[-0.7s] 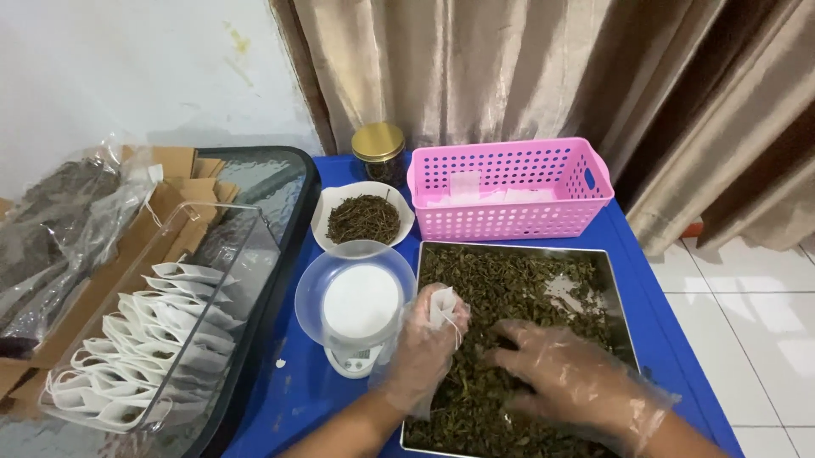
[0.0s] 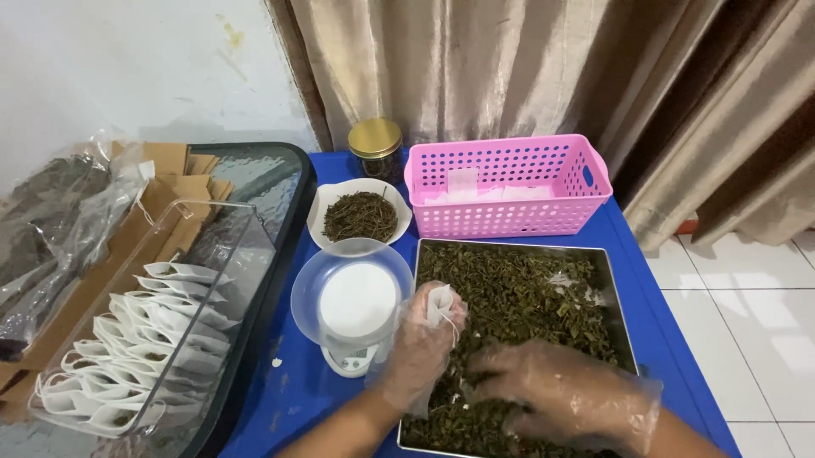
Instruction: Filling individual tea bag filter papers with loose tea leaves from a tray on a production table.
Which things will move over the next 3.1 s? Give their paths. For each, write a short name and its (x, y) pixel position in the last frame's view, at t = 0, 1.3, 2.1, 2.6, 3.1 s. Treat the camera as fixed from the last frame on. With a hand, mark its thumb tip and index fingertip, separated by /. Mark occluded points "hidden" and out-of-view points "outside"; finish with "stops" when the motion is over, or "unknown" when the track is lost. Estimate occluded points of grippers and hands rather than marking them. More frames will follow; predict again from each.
white drawstring tea bag: (439, 304) (447, 307) (474, 330) (479, 338) (479, 341)
pinch of loose tea leaves: hidden hidden (525, 299) (508, 321) (506, 330)
left hand: (462, 310)/(455, 295) (467, 314)/(462, 295) (486, 344)/(490, 329) (493, 350)/(492, 334) (498, 351)/(497, 328)
right hand: (509, 425)/(461, 401) (521, 326)/(488, 310) (526, 308)/(510, 291) (513, 328)/(500, 313) (505, 337)/(493, 318)

